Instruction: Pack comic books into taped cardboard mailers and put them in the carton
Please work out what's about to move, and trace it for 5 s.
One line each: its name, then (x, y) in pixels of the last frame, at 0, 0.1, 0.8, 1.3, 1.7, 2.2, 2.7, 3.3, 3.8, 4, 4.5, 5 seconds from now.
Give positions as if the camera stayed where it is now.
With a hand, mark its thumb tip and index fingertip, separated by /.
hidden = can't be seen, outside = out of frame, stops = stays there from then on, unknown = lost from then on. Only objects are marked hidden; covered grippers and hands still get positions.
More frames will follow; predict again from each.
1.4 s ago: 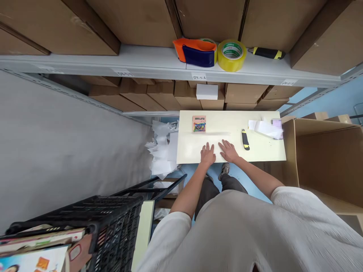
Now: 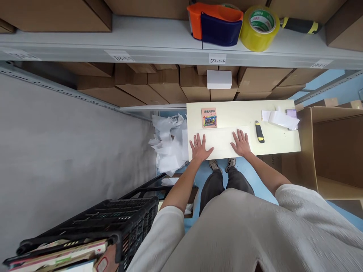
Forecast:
small pink comic book: (209, 118) (209, 118) (211, 118) (211, 120) (228, 133) (234, 143) stops
left hand: (146, 146)/(138, 133) (146, 146)/(136, 134) (142, 124)/(138, 116) (142, 119)/(138, 114) (156, 130)/(155, 123) (165, 146)/(165, 136) (167, 148)/(166, 139) (168, 147)/(167, 139) (168, 148)/(167, 140) (165, 148)/(167, 140) (167, 150)/(174, 142) (171, 145)/(174, 140)
right hand: (165, 142)/(166, 131) (166, 141)/(167, 131) (150, 123)/(148, 120) (152, 121)/(152, 117) (168, 130)/(169, 128) (174, 144)/(175, 143) (177, 144)/(174, 139) (178, 141)/(180, 135) (179, 142)/(181, 134) (175, 142)/(174, 136) (175, 142)/(173, 136) (177, 140)/(176, 136)

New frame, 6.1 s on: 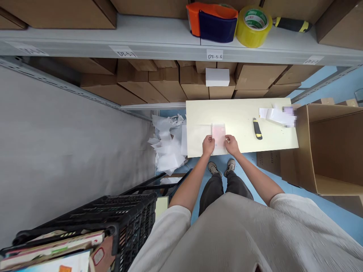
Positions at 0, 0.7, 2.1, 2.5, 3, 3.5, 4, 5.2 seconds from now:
small pink comic book: (218, 135) (225, 134) (219, 134) (227, 134) (233, 131) stops
translucent white wrapping sheet: (213, 136) (221, 135) (217, 134) (224, 134) (230, 132) stops
black and yellow utility knife: (257, 129) (257, 129) (257, 129) (259, 130) (246, 128) (225, 129) (219, 123) (231, 156)
left hand: (146, 138)/(148, 136) (154, 139)/(154, 134) (147, 138)/(147, 133) (158, 141)/(157, 133) (147, 136)/(150, 131) (141, 138)/(143, 133) (145, 135)/(146, 124) (143, 138)/(144, 130)
right hand: (159, 139)/(158, 135) (165, 135)/(166, 131) (170, 133)/(168, 131) (188, 128)/(193, 124) (179, 124)/(177, 124) (158, 130)/(159, 131) (153, 127)/(153, 127) (161, 155)/(161, 152)

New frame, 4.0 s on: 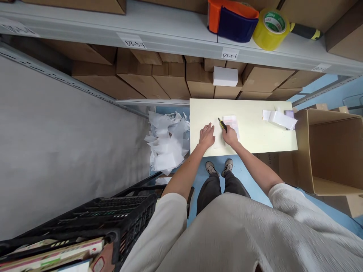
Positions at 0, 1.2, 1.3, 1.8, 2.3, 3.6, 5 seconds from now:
black and yellow utility knife: (223, 126) (234, 159) (236, 160) (254, 166) (278, 164) (319, 57) (308, 53)
left hand: (149, 135)/(149, 125) (146, 138)/(147, 130) (146, 140)/(147, 131) (144, 142)/(145, 136) (149, 142)/(150, 136) (152, 135)/(151, 130) (161, 137)/(161, 131)
right hand: (157, 128)/(157, 127) (165, 156)/(164, 152) (165, 156)/(164, 154) (170, 152)/(170, 155) (181, 142)/(182, 144) (227, 53)/(224, 46) (171, 131)/(171, 128)

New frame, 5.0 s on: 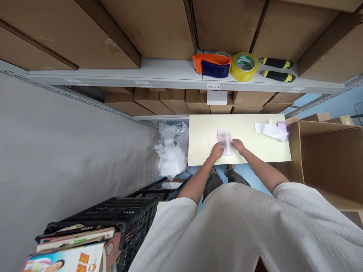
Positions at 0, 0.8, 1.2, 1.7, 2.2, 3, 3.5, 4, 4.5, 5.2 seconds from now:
small pink comic book: (225, 142) (215, 143) (212, 144) (210, 143) (199, 138) (185, 127) (181, 124) (181, 127) (198, 135) hidden
translucent white wrapping sheet: (225, 142) (216, 142) (213, 143) (210, 143) (200, 140) (186, 129) (182, 126) (181, 129) (199, 136) hidden
left hand: (156, 147)/(157, 141) (139, 141)/(142, 140) (140, 143)/(137, 139) (142, 151)/(143, 144) (138, 149)/(138, 140) (135, 143)/(133, 134) (135, 142)/(133, 133) (134, 143)/(133, 134) (138, 143)/(137, 135) (141, 164)/(136, 155)
right hand: (165, 142)/(165, 139) (153, 142)/(152, 140) (154, 145)/(153, 144) (153, 148)/(152, 146) (145, 144)/(145, 142) (137, 137)/(138, 135) (137, 137)/(136, 133) (138, 137)/(138, 133) (152, 138)/(151, 135) (148, 151)/(146, 150)

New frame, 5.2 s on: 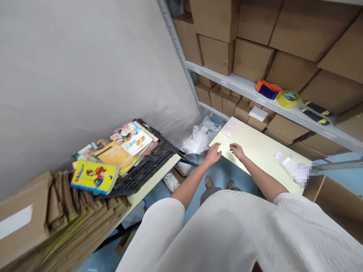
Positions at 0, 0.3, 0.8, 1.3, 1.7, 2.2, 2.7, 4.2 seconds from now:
cardboard mailer box with white label: (20, 215) (20, 215) (20, 215) outside outside outside outside (272, 210)
left hand: (154, 150)/(155, 143) (133, 157)/(133, 149) (75, 195)/(71, 183) outside outside outside outside (160, 147)/(163, 142)
right hand: (164, 146)/(163, 144) (142, 149)/(141, 148) (81, 181)/(81, 178) (1, 214)/(1, 211) outside outside (3, 199)/(4, 190) (202, 168)/(202, 163)

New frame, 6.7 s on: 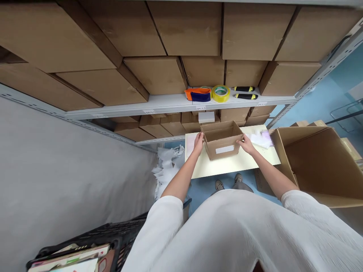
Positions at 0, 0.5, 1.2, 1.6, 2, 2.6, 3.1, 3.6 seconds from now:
cardboard mailer box with white label: (222, 140) (220, 139) (223, 143) (223, 142) (222, 138) (213, 125) (214, 128) (219, 134)
orange and blue tape dispenser: (198, 94) (198, 94) (198, 94) (198, 94) (198, 94) (197, 79) (194, 79) (200, 93)
left hand: (138, 131)/(137, 130) (141, 138)/(138, 132) (140, 137)/(140, 136) (142, 142)/(141, 138) (141, 140)/(141, 137) (142, 137)/(139, 132) (146, 144)/(143, 137) (148, 146)/(145, 139)
right hand: (171, 139)/(170, 130) (166, 145)/(165, 139) (171, 139)/(174, 131) (171, 140)/(168, 136) (169, 125)/(166, 123) (139, 99)/(134, 90) (137, 101)/(131, 88) (144, 111)/(138, 99)

